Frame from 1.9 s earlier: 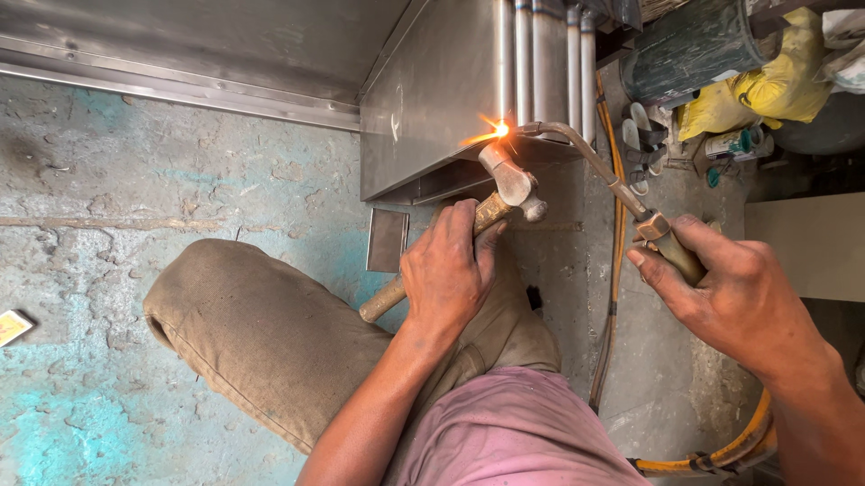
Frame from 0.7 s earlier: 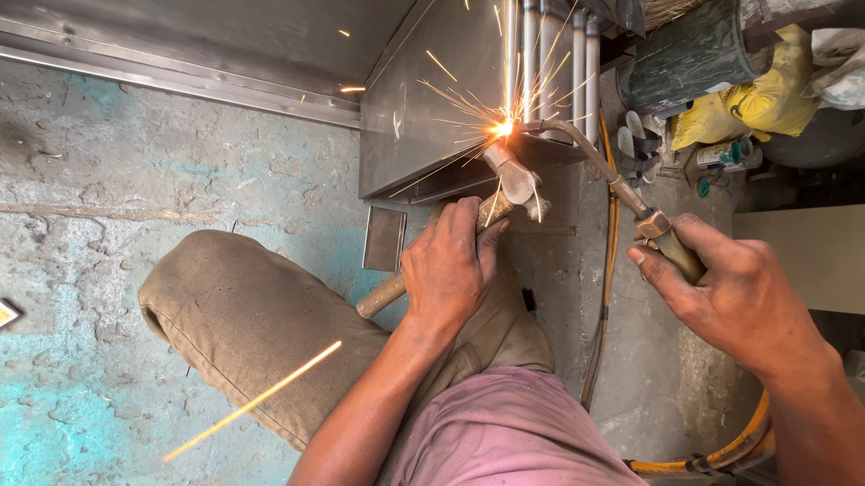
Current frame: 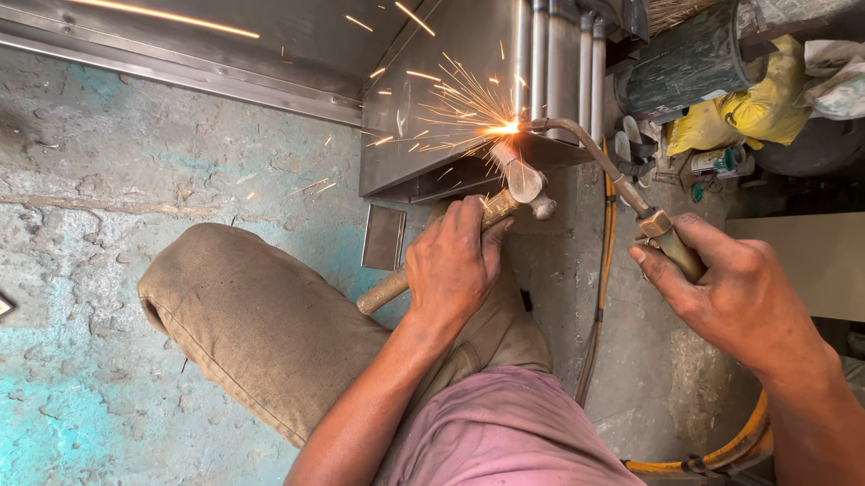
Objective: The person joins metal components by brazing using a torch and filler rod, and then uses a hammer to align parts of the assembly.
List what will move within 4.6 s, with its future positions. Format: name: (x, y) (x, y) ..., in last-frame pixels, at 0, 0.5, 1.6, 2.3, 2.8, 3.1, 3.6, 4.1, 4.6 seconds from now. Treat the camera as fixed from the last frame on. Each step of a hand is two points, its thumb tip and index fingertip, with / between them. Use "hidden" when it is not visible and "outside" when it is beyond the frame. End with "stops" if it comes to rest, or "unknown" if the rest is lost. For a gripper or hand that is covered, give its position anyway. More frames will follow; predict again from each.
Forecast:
ball-peen hammer with wooden handle: (489, 213) (489, 213) (428, 188) (435, 240) (401, 205) (425, 224) (408, 231) (417, 238) (432, 241)
gas brazing torch: (653, 221) (653, 220) (670, 257) (566, 224) (555, 233) (526, 237) (508, 261) (521, 267) (520, 268)
left hand: (502, 228)/(478, 212) (505, 224)/(479, 208) (451, 207)/(423, 193) (450, 242)/(437, 227) (433, 204)/(401, 206) (444, 227)/(419, 218) (433, 237)/(401, 240) (445, 240)/(411, 247) (457, 239)/(429, 250)
right hand: (642, 260)/(666, 247) (643, 259)/(666, 246) (646, 273)/(660, 291) (556, 237)/(554, 249) (546, 246)/(546, 261) (522, 252)/(521, 257) (505, 279)/(506, 275) (519, 285)/(517, 276) (518, 286)/(517, 273)

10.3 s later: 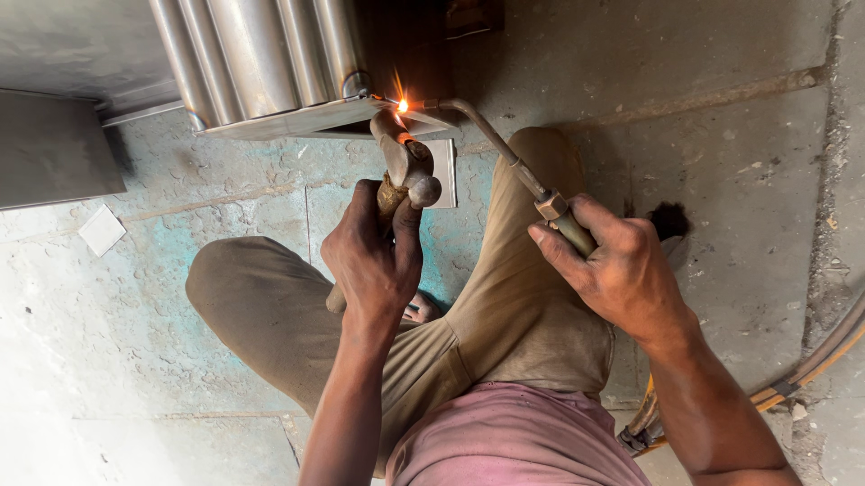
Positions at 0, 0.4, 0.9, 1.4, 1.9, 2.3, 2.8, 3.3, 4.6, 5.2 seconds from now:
ball-peen hammer with wooden handle: (387, 201) (384, 202) (381, 202) (351, 192) (359, 204) (360, 205) (380, 213) (376, 179) (307, 88) (350, 190)
gas brazing torch: (550, 205) (549, 205) (545, 208) (540, 207) (542, 208) (540, 206) (589, 194) (633, 186) (685, 161) (706, 158)
left hand: (412, 193)/(391, 212) (412, 192)/(389, 211) (408, 192)/(385, 212) (370, 195)/(370, 203) (379, 190)/(368, 214) (379, 189)/(367, 212) (408, 213)/(383, 199) (414, 179)/(378, 170) (310, 25)/(335, 121) (374, 214)/(338, 195)
right hand: (539, 234)/(554, 224) (537, 234)/(555, 223) (535, 237)/(560, 240) (530, 237)/(558, 240) (532, 236)/(558, 240) (531, 236)/(559, 239) (574, 219)/(595, 215) (607, 210)/(631, 203) (652, 190)/(675, 201) (669, 180)/(698, 182)

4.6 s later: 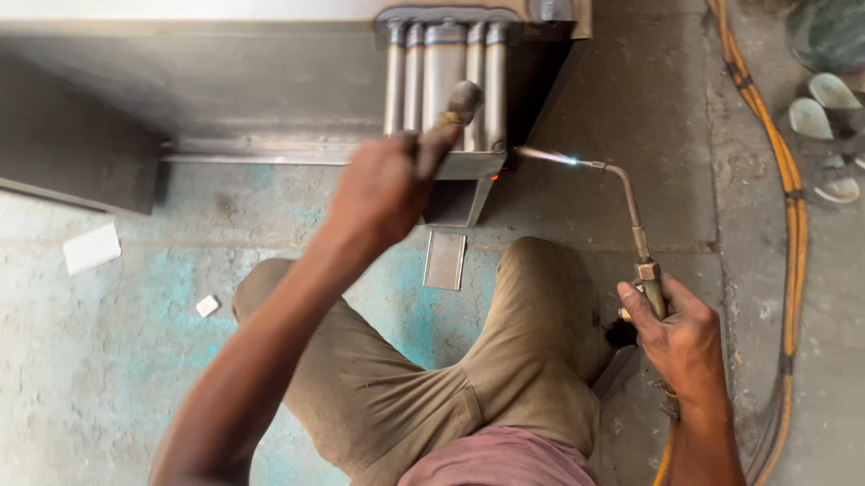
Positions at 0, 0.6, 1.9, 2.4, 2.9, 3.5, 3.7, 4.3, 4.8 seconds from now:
ball-peen hammer with wooden handle: (430, 149) (413, 235) (364, 225) (381, 225) (381, 241) (394, 239) stops
gas brazing torch: (647, 270) (662, 268) (656, 392) (491, 357) (476, 346) (469, 340) (464, 331) stops
left hand: (459, 112)/(431, 177) (429, 255)/(398, 238) (388, 252)/(379, 221) (395, 239)/(382, 212) (395, 261)/(384, 232) (409, 260)/(395, 232) (411, 259)/(400, 231) (406, 263)/(396, 233) (404, 263)/(396, 233)
right hand: (626, 286)/(640, 300) (638, 279)/(656, 287) (617, 393)/(639, 392) (481, 357)/(474, 332) (462, 337)/(483, 329) (459, 325)/(486, 314) (456, 313)/(481, 302) stops

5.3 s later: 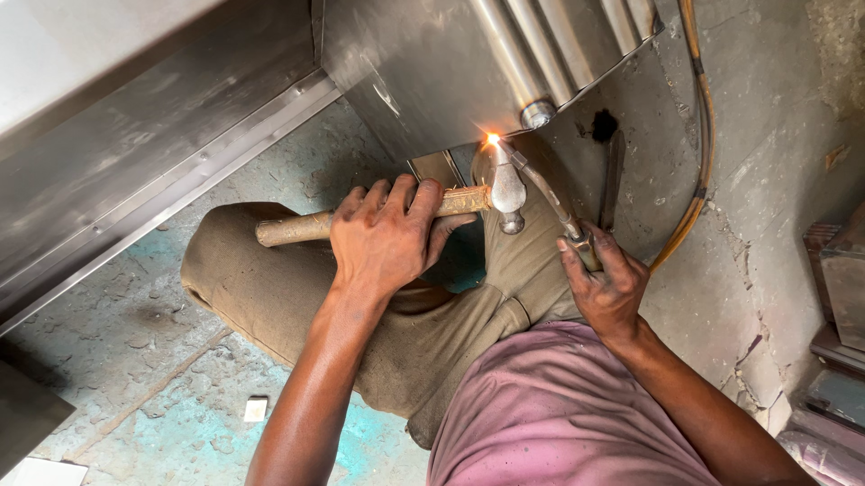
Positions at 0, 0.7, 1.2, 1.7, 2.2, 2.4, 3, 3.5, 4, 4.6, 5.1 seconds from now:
ball-peen hammer with wooden handle: (430, 207) (429, 207) (428, 206) (428, 208) (428, 203) (426, 202) (423, 204) (424, 202) (422, 202) (423, 200) (416, 219)
gas brazing torch: (574, 234) (570, 236) (569, 234) (594, 243) (567, 238) (564, 235) (558, 237) (558, 239) (562, 237) (558, 236) (651, 215)
left hand: (458, 219)/(429, 193) (461, 216)/(425, 192) (456, 215)/(423, 191) (458, 214)/(423, 191) (454, 209)/(421, 188) (451, 209)/(420, 186) (449, 209)/(412, 193) (449, 211)/(418, 189) (444, 210)/(429, 180) (442, 207)/(430, 172) (436, 224)/(410, 197)
right hand: (548, 225)/(565, 198) (547, 224)/(564, 195) (543, 224)/(563, 194) (563, 232)/(586, 205) (539, 230)/(556, 205) (539, 228)/(557, 201) (535, 232)/(546, 204) (535, 232)/(550, 203) (538, 230)/(555, 202) (540, 231)/(555, 205) (629, 214)/(645, 197)

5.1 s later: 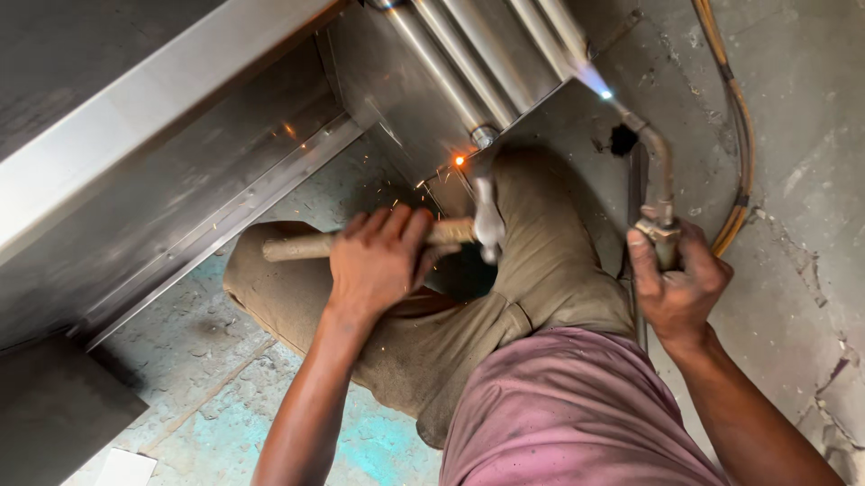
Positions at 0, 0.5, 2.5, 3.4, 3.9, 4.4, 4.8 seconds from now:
ball-peen hammer with wooden handle: (419, 235) (407, 235) (313, 394) hidden hidden hidden hidden
gas brazing torch: (657, 223) (674, 215) (644, 87) (648, 112) (656, 110) stops
thin copper-colored filler rod: hidden hidden hidden (305, 277) (328, 273) (333, 277) (335, 278)
left hand: (445, 240)/(420, 216) (432, 242)/(402, 221) unknown
right hand: (633, 223)/(650, 206) (643, 216)/(660, 204) (660, 126)/(626, 128) (652, 157)/(649, 132) (651, 158)/(664, 135) stops

